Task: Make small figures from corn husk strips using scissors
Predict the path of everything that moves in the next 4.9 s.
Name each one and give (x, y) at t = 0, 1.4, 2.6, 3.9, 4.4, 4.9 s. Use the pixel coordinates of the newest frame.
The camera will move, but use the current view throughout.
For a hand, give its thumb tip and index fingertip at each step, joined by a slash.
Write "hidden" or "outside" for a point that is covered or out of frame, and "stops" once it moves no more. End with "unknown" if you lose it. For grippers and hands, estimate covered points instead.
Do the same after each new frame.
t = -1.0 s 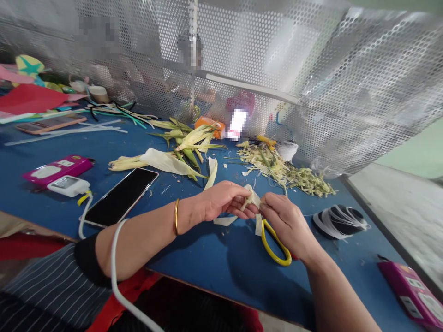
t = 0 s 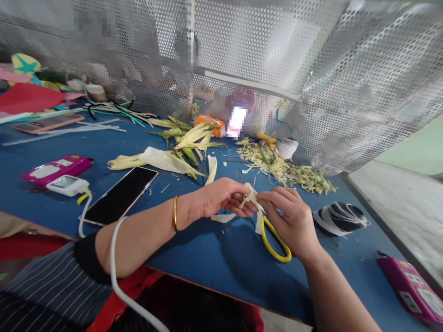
knotted pale corn husk strip figure: (250, 196) (251, 196) (252, 210) (259, 214) (259, 219) (262, 227)
left hand: (255, 193)/(258, 205) (258, 203)/(261, 207) (263, 220)/(262, 224) (266, 225)/(270, 233) (268, 210)/(270, 235) (272, 222)/(278, 247)
right hand: (263, 200)/(256, 202) (262, 200)/(260, 204) (249, 192)/(252, 200) (263, 174)/(265, 179) (261, 178)/(263, 183) (260, 176)/(261, 181)

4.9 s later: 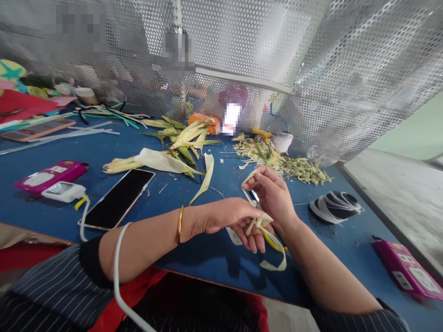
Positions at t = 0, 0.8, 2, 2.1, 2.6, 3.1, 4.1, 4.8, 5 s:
knotted pale corn husk strip figure: (259, 220) (253, 197) (247, 190) (246, 190) (250, 202) (255, 205) (249, 194) (239, 173) (238, 174)
left hand: (269, 215)/(275, 238) (266, 205)/(259, 213) (251, 200)/(254, 206) (251, 201)/(254, 208) (252, 211)/(252, 221) (264, 219)/(262, 228) (258, 203)/(262, 206) (255, 179)/(256, 184) (256, 178)/(256, 184)
right hand: (255, 171)/(256, 176) (263, 189)/(265, 186) (252, 193)/(254, 201) (253, 194)/(253, 196) (240, 187)/(244, 194) (251, 173)/(252, 181) (262, 179)/(257, 184) (245, 191)/(246, 201) (248, 194)/(251, 205)

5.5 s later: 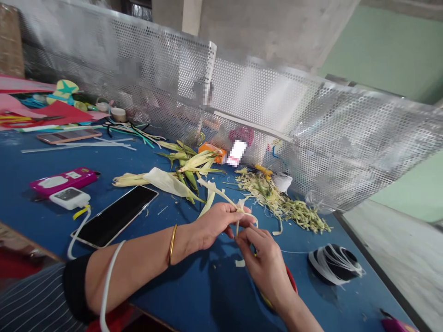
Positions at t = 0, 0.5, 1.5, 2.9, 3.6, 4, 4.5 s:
knotted pale corn husk strip figure: (240, 208) (244, 215) (251, 241) (246, 227) (246, 218) (248, 219) (244, 215)
left hand: (250, 214)/(254, 218) (253, 220)/(253, 221) (258, 240)/(257, 252) (257, 221)/(253, 238) (253, 223)/(255, 225) (255, 227)/(256, 225) (252, 223)/(254, 221)
right hand: (244, 236)/(241, 248) (254, 221)/(245, 220) (248, 224)/(247, 230) (256, 226)/(253, 233) (252, 233)/(242, 227) (248, 242)/(237, 243) (244, 245)/(232, 243)

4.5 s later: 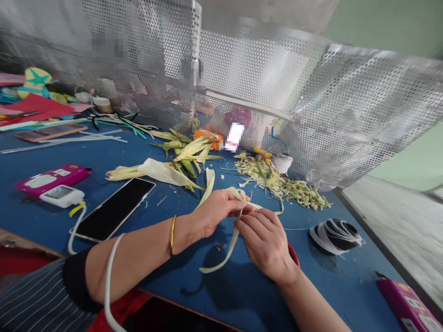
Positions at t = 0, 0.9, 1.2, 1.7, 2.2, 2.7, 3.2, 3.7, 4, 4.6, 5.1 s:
knotted pale corn husk strip figure: (243, 198) (239, 194) (246, 202) (249, 207) (248, 211) (248, 212) (250, 219) (235, 198) (238, 201) (247, 210) (251, 209)
left hand: (251, 206)/(253, 203) (249, 198)/(246, 205) (249, 197)/(252, 205) (256, 209)/(251, 217) (259, 214)/(252, 224) (260, 219)/(252, 227) (252, 233)/(251, 244) (239, 194)/(246, 199) (245, 200)/(249, 205) (256, 203)/(253, 212) (254, 209)/(257, 213)
right hand: (245, 227)/(233, 227) (253, 215)/(252, 228) (262, 206)/(260, 196) (260, 208)/(255, 212) (263, 208)/(257, 211) (260, 210)/(252, 210) (252, 210)/(254, 218) (232, 237)/(228, 232) (231, 233)/(222, 224) (254, 205)/(254, 214) (258, 203)/(258, 213)

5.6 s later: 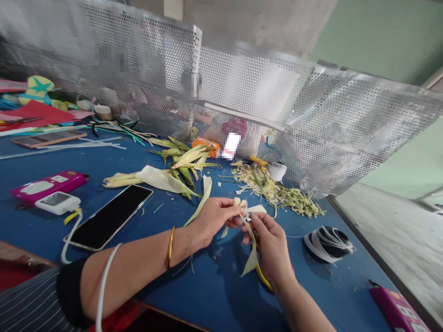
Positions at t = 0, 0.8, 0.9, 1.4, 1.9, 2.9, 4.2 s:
knotted pale corn husk strip figure: (243, 210) (250, 218) (250, 221) (247, 212) stops
left hand: (251, 205)/(246, 214) (258, 224)/(254, 230) (258, 230)/(253, 231) (253, 219)/(249, 215) (248, 210)/(247, 212) (248, 217)/(245, 213) (250, 217)/(245, 215)
right hand: (249, 213)/(248, 221) (255, 215)/(255, 223) (255, 215)/(257, 226) (251, 210)/(257, 227) (268, 221)/(262, 215) (270, 208)/(266, 210) (258, 215)/(254, 221)

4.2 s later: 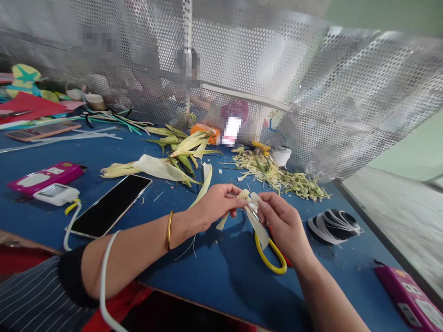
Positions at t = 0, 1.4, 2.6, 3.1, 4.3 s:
knotted pale corn husk strip figure: (246, 199) (249, 202) (250, 219) (255, 224) (243, 191)
left hand: (251, 202)/(245, 201) (253, 207)/(248, 205) (251, 227)/(251, 231) (259, 235)/(254, 239) (246, 199)/(247, 199)
right hand: (259, 200)/(255, 206) (253, 204)/(255, 213) (254, 184)/(257, 194) (269, 179)/(268, 181) (241, 212)/(230, 207)

